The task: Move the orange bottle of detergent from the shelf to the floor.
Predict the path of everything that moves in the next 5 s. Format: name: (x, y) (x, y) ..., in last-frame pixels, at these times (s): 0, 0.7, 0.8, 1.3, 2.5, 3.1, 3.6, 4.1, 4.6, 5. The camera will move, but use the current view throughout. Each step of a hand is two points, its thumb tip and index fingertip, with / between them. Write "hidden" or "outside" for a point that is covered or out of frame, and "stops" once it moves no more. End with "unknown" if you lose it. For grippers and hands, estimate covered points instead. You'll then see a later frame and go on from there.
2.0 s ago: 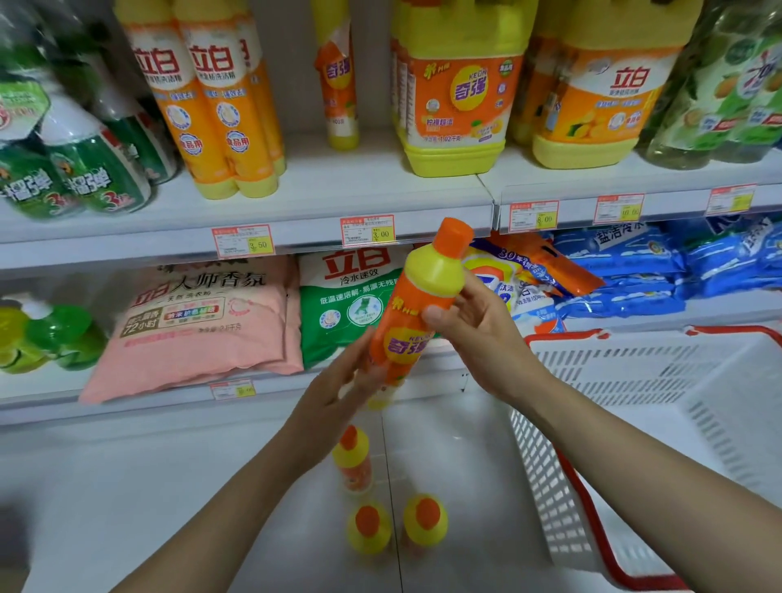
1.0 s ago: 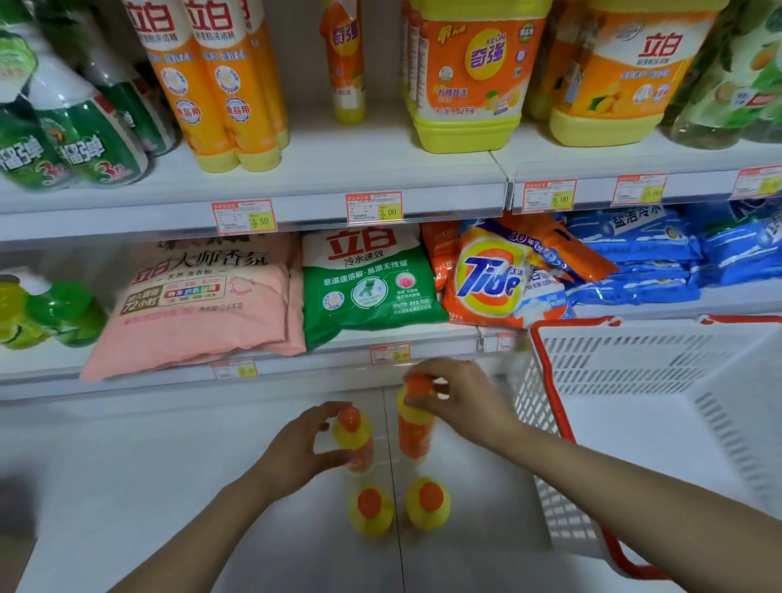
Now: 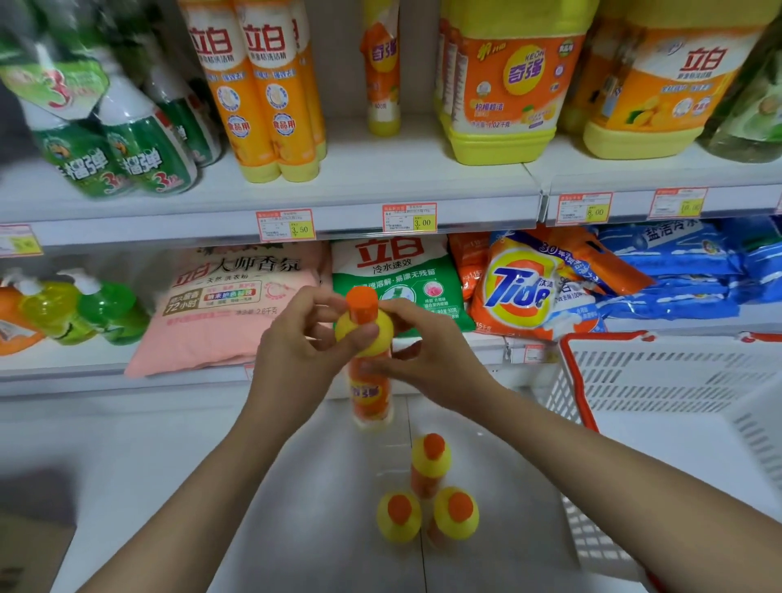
orange-capped yellow and orange detergent bottle: (429, 465) (429, 465) (429, 465) (429, 465) (434, 454) (436, 446) stops
orange-capped yellow and orange detergent bottle: (367, 357) (406, 320) (408, 315) (375, 321) (396, 452) stops
yellow detergent bottle with torn orange label: (382, 61) (382, 61) (382, 61) (382, 61) (382, 61) (382, 61) (379, 37) (376, 56) (443, 252) (532, 302)
left hand: (374, 326)/(353, 305) (390, 384)/(358, 334) (392, 393)/(359, 344) (387, 376)/(370, 320) (411, 480)/(404, 438) (330, 252)/(338, 204) (335, 246)/(335, 191) (336, 187)/(332, 164) (460, 262)/(446, 245) (542, 340)/(524, 296)
right hand: (358, 364)/(361, 312) (440, 281)/(436, 266) (432, 279)/(431, 260) (374, 307)/(402, 256) (424, 443)/(419, 435) (395, 170)/(393, 157) (357, 58)/(389, 64) (368, 81)/(370, 97) (460, 272)/(451, 247) (605, 165)/(563, 226)

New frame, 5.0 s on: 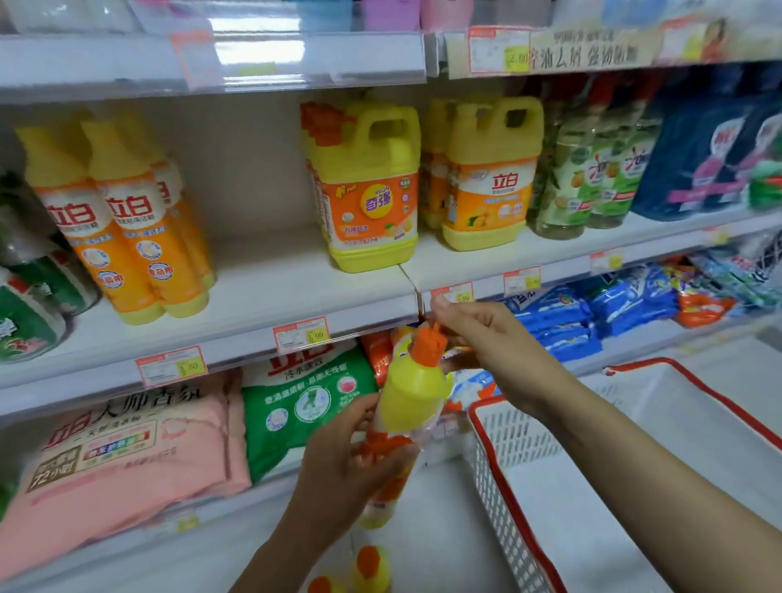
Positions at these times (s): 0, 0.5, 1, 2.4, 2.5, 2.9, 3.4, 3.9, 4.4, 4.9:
orange-capped yellow and orange detergent bottle: (370, 571) (370, 571) (370, 571) (371, 568) (370, 557) (351, 390) (312, 231) (279, 220) (279, 212) (278, 200)
orange-capped yellow and orange detergent bottle: (323, 586) hidden hidden (322, 587) (312, 573) (227, 437) (205, 232) (227, 207) (229, 203) (235, 214)
yellow detergent bottle with torn orange label: (401, 422) (537, 404) (540, 448) (514, 453) stops
left hand: (421, 451)/(405, 404) (526, 432)/(518, 382) (512, 510)/(518, 462) outside/(339, 563) outside/(326, 561) (264, 469)/(229, 426) (230, 255)/(199, 228) (233, 206)/(209, 196) (245, 217)/(228, 208) (271, 557)/(301, 502)
right hand: (431, 297)/(416, 344) (555, 370)/(546, 335) (529, 443)/(542, 419) (374, 592)/(366, 549) (371, 579)/(365, 536) (346, 426)/(345, 378) (299, 254)/(311, 217) (253, 189)/(277, 179) (268, 205)/(287, 170) (349, 462)/(335, 452)

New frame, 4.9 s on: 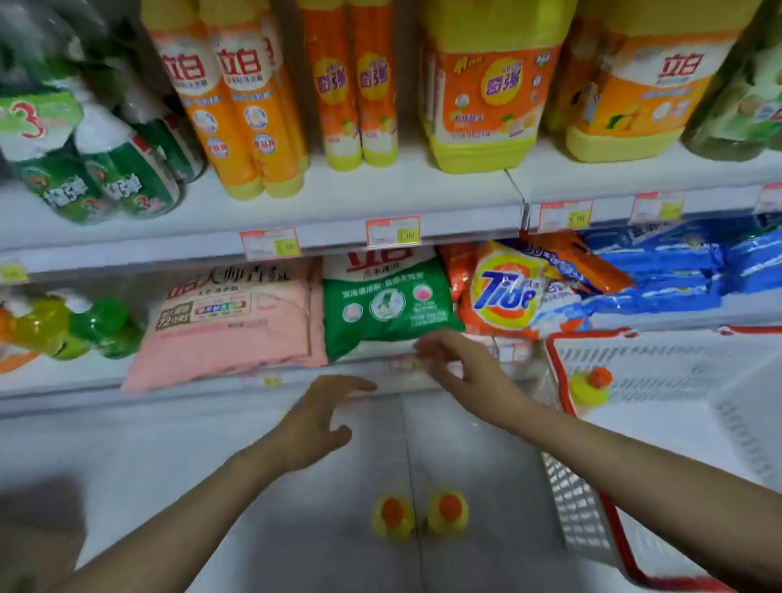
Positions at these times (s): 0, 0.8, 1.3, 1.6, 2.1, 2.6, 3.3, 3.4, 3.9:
orange-capped yellow and orange detergent bottle: (393, 516) (386, 477) (330, 211) (319, 119) (339, 125) (332, 132) (346, 118) stops
orange-capped yellow and orange detergent bottle: (447, 512) (434, 470) (435, 207) (413, 107) (386, 115) (383, 123) (393, 128) stops
yellow-capped orange Liby detergent bottle: (205, 98) (205, 98) (205, 98) (205, 98) (205, 98) (205, 98) (205, 98) (204, 101) (194, 110)
yellow-capped orange Liby detergent bottle: (254, 95) (254, 95) (254, 95) (254, 95) (254, 95) (254, 95) (254, 95) (258, 101) (264, 109)
left hand: (346, 427)/(375, 389) (402, 504)/(391, 452) (341, 228)/(313, 179) (328, 97)/(297, 40) (337, 42)/(323, 36) (365, 161)/(324, 130) (206, 104)/(168, 101) (205, 72)/(166, 74) (212, 119)/(171, 85)
right hand: (424, 364)/(413, 353) (434, 496)/(432, 455) (438, 216)/(442, 186) (409, 90)/(422, 52) (375, 44)/(391, 47) (376, 161)/(406, 118) (273, 102)/(306, 62) (233, 92)/(278, 54) (239, 111)/(276, 74)

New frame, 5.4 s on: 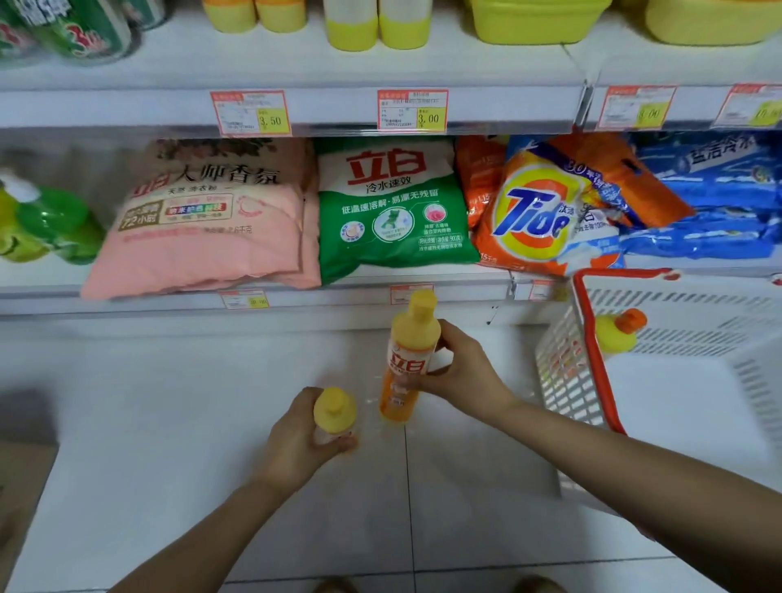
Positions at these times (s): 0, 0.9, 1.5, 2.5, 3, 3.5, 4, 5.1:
yellow-capped orange Liby detergent bottle: (335, 419) (327, 434) (327, 434) (327, 434) (327, 434) (331, 441) (303, 390) (375, 253)
yellow-capped orange Liby detergent bottle: (408, 357) (441, 209) (455, 200) (444, 231) (415, 375) (403, 431) (414, 461) (414, 461)
left hand: (360, 444)/(335, 403) (422, 234)/(427, 240) (359, 215)/(369, 250) (412, 320)/(401, 258) (353, 464)/(357, 369) (348, 446)/(337, 409) (324, 347)/(289, 299) (327, 316)/(296, 240)
right hand: (397, 379)/(412, 334) (457, 146)/(475, 160) (525, 134)/(514, 145) (458, 133)/(439, 124) (388, 341)/(417, 331) (383, 429)/(408, 398) (342, 360)/(344, 304) (481, 163)/(476, 171)

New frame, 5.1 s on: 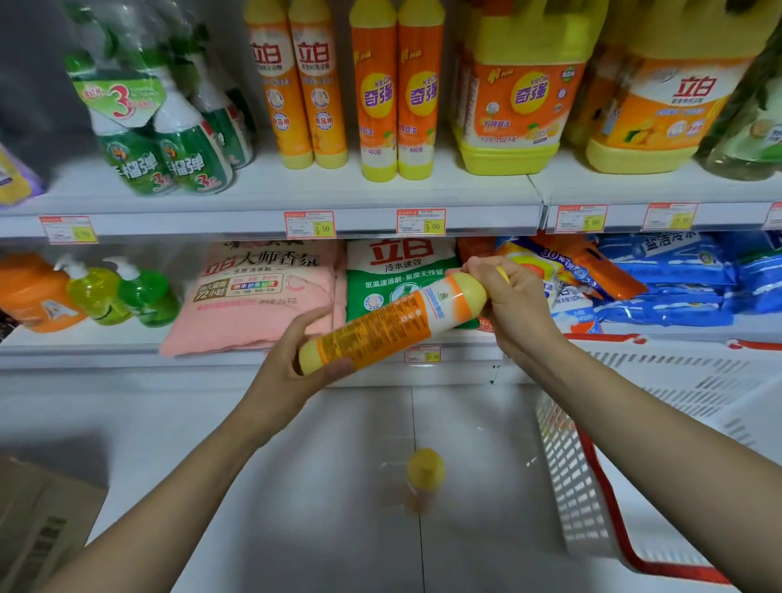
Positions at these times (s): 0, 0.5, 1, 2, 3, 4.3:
yellow-capped orange Liby detergent bottle: (397, 322) (392, 330) (388, 356) (386, 470) (391, 486) (391, 486)
yellow-capped orange Liby detergent bottle: (279, 79) (279, 79) (279, 79) (279, 79) (279, 79) (186, 38)
yellow-capped orange Liby detergent bottle: (320, 78) (320, 78) (320, 78) (320, 78) (320, 78) (294, 70)
left hand: (363, 363)/(341, 312) (365, 372)/(351, 336) (361, 374)/(374, 359) (396, 464)/(391, 448) (366, 335)/(360, 331) (258, 97)/(231, 48)
right hand: (466, 261)/(463, 267) (438, 278)/(442, 284) (396, 319)/(407, 274) (419, 496)/(408, 450) (407, 376)/(393, 357) (283, 103)/(329, 79)

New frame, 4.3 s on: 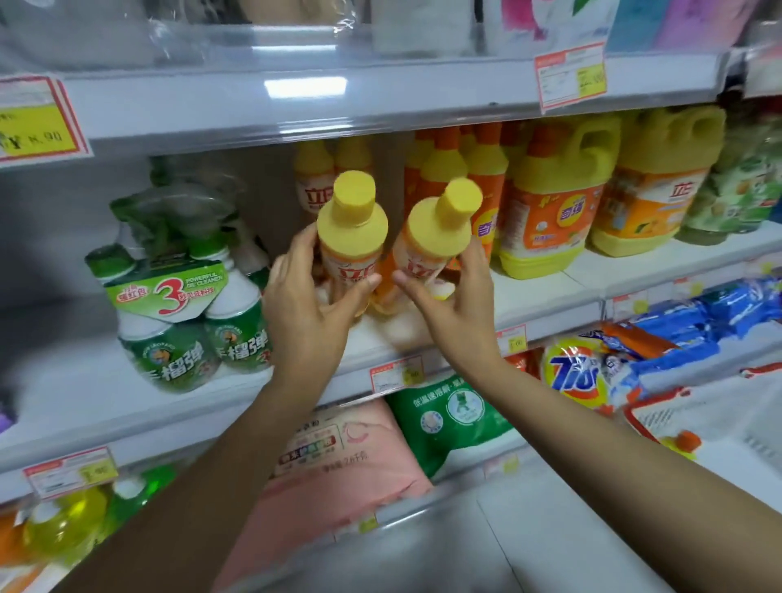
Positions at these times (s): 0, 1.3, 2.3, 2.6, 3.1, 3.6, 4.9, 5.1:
yellow-capped orange Liby detergent bottle: (352, 247) (479, 550) (534, 589) (534, 589) (534, 589) (534, 589) (520, 582) (531, 575)
yellow-capped orange Liby detergent bottle: (426, 245) (533, 507) (568, 445) (567, 466) (566, 450) (575, 442) (570, 586) (571, 590)
left hand: (378, 272)/(326, 224) (499, 567)/(458, 533) (550, 505)/(545, 488) (551, 508)/(544, 503) (546, 500)/(515, 452) (582, 522)/(517, 448) outside/(503, 549) (516, 570)/(498, 518)
right hand: (396, 271)/(432, 237) (523, 517)/(523, 487) (586, 405)/(563, 406) (573, 406)/(561, 402) (578, 403)/(572, 390) (591, 404)/(579, 385) (562, 574)/(563, 546) (569, 591)/(565, 553)

